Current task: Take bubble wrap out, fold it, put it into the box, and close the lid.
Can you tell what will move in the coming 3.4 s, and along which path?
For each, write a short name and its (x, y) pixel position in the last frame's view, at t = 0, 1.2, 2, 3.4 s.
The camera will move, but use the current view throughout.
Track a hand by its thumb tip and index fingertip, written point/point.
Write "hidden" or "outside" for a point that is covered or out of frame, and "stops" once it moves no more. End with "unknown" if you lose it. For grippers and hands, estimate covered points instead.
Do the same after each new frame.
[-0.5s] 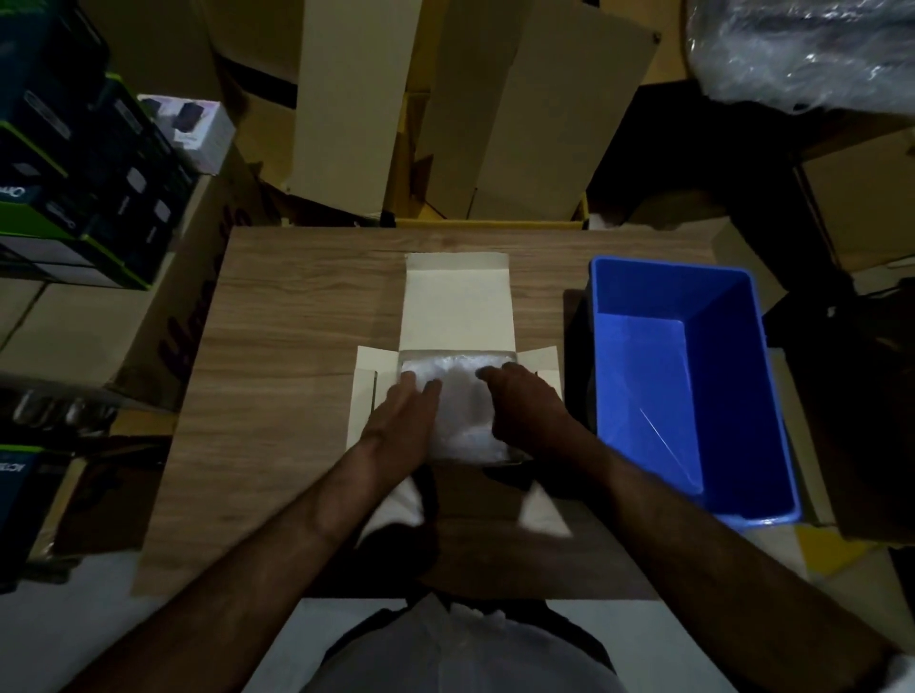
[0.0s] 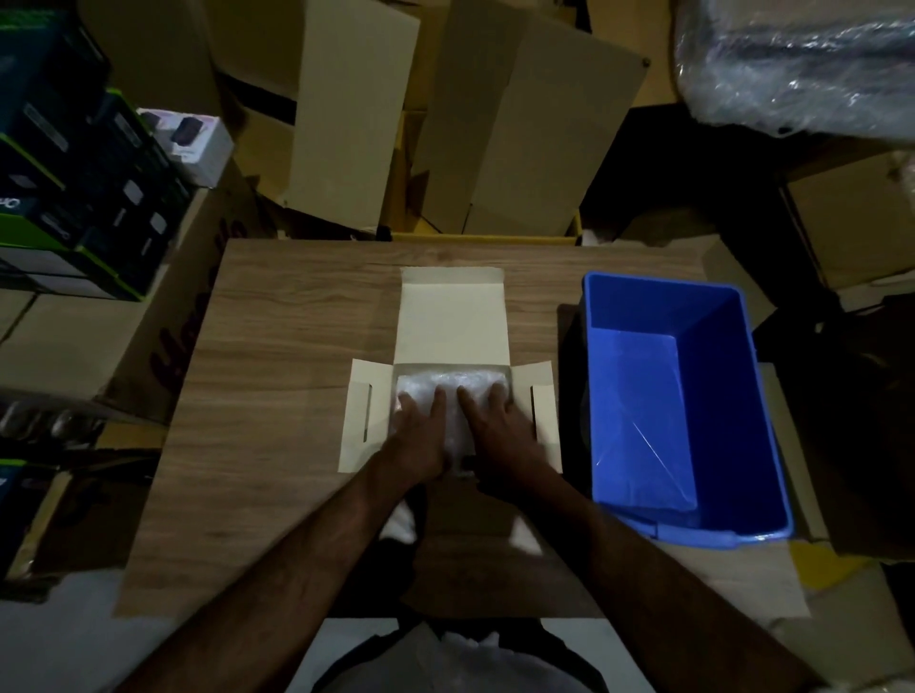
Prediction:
small cardboard box with hinged lid: (452, 364) (450, 374) (451, 374) (449, 424)
left hand: (458, 458)/(436, 382) (404, 425)/(409, 363) (418, 396)/(422, 358) (419, 471)/(423, 446)
right hand: (462, 460)/(466, 382) (467, 444)/(484, 377) (460, 410)/(473, 361) (473, 487)/(478, 442)

